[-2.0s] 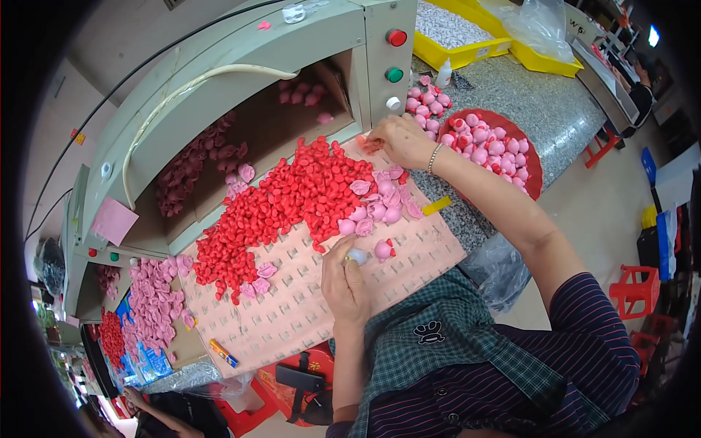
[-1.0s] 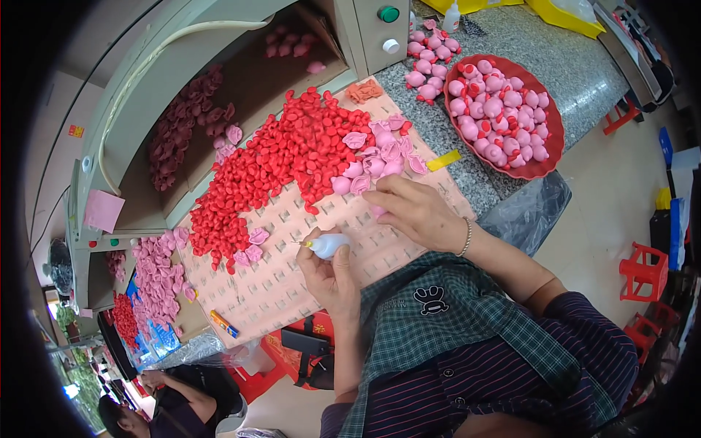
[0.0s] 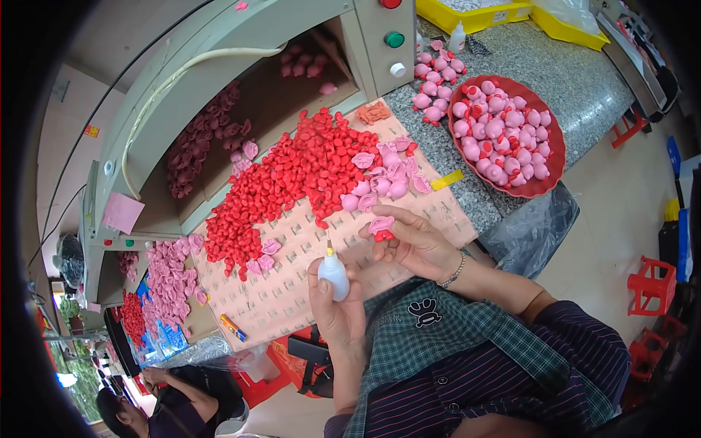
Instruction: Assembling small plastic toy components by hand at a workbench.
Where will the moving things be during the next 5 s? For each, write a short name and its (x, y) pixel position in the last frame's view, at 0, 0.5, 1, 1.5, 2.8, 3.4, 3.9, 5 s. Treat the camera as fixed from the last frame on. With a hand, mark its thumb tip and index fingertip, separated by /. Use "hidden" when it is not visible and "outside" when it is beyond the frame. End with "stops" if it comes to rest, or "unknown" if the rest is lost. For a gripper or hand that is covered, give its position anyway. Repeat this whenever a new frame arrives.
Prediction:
glue bottle with yellow nozzle: (333, 276) (310, 289) (304, 297) (319, 299) stops
pink toy body with red feet: (382, 228) (366, 252) (362, 258) (372, 254) (368, 258) stops
left hand: (322, 285)/(320, 263) (304, 295)/(311, 271) (297, 305)/(285, 276) (316, 302)/(287, 284) (323, 297)/(296, 285) (323, 296)/(296, 285) (323, 295)/(297, 284) (326, 289)/(300, 285)
right hand: (398, 224)/(369, 212) (383, 248)/(355, 237) (380, 253)/(352, 241) (389, 250)/(360, 238) (383, 251)/(355, 243) (384, 251)/(354, 246) (382, 253)/(354, 247) (381, 254)/(356, 256)

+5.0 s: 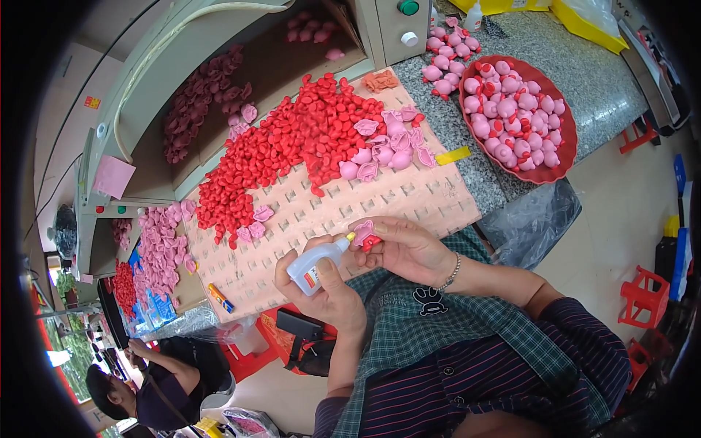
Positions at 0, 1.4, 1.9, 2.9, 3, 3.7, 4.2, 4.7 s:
left hand: (319, 258)/(292, 252) (311, 261)/(284, 254) (315, 263)/(287, 259) (317, 267)/(289, 263) (317, 269)/(288, 262) (321, 268)/(290, 265) stops

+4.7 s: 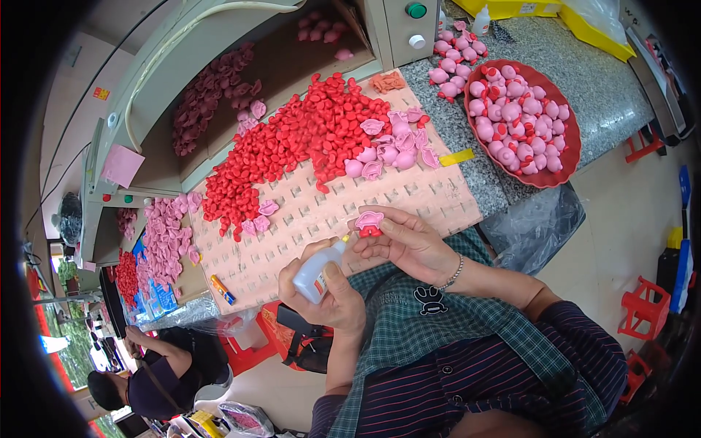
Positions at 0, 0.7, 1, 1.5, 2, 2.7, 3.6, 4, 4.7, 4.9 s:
glue bottle with yellow nozzle: (318, 273) (321, 272) (321, 273) (325, 272) (323, 272) (323, 271) (329, 259) stops
left hand: (326, 262)/(295, 261) (331, 260)/(300, 260) (330, 261)/(298, 261) (336, 260)/(304, 260) (333, 259)/(301, 258) (334, 259)/(302, 255) (335, 251)/(306, 245) stops

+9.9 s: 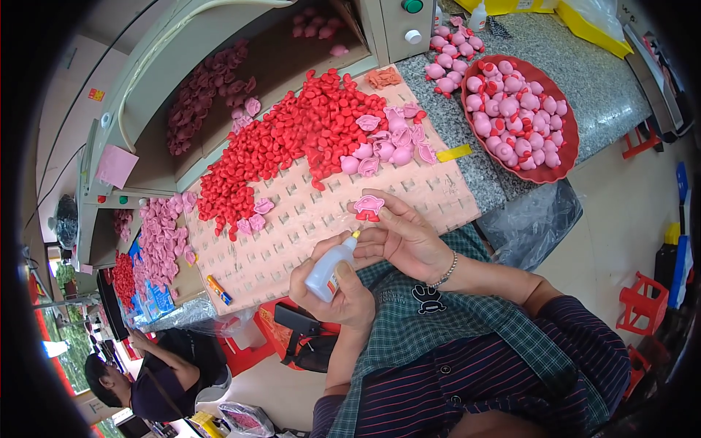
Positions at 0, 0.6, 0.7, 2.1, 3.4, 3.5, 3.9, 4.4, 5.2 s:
glue bottle with yellow nozzle: (330, 272) (321, 272) (306, 257) (355, 206) stops
pink toy body with red feet: (368, 207) (368, 209) (376, 206) (408, 215) (364, 257) (362, 257) (362, 255) (362, 268) (358, 260)
pink toy half shell: (263, 206) (263, 206) (263, 206) (268, 207) (296, 244) (297, 245) (305, 251) (356, 267) (354, 261)
left hand: (339, 261)/(309, 259) (326, 264)/(296, 258) (302, 257)/(286, 245) (265, 214)/(258, 197) (301, 256)/(295, 231) (302, 256)/(296, 232) (309, 260)/(301, 238) (357, 278)/(357, 252) (351, 272)/(350, 247)
right hand: (386, 212)/(364, 191) (385, 211)/(363, 191) (393, 207)/(372, 187) (425, 211)/(402, 195) (383, 253)/(354, 243) (381, 255)/(352, 243) (382, 253)/(351, 243) (376, 261)/(348, 252) (369, 263)/(347, 246)

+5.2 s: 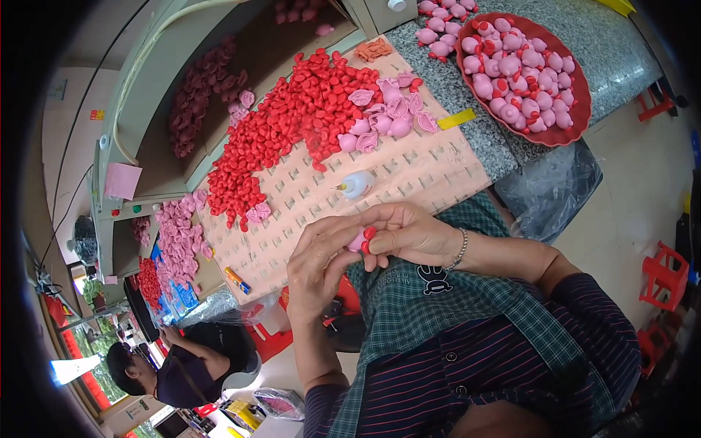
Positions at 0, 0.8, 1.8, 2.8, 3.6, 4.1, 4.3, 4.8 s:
pink toy body with red feet: (364, 240) (359, 236) (361, 248) (362, 250) (344, 240) (345, 243) (343, 248) (349, 238)
pink toy half shell: (356, 242) (352, 234) (353, 246) (354, 249) (353, 236) (342, 235) (340, 240) (346, 228)
left hand: (357, 253)/(353, 227) (359, 244)/(352, 216) (370, 246)/(348, 235) (377, 260)/(349, 254) (335, 255)/(326, 242) (343, 255)/(331, 238) (342, 251)/(331, 236) (348, 244)/(332, 227)
right hand: (375, 242)/(352, 226) (367, 240)/(350, 222) (373, 258)/(354, 229) (373, 257)/(354, 240) (353, 252)/(334, 236) (361, 245)/(338, 233) (360, 250)/(339, 237) (363, 234)/(349, 232)

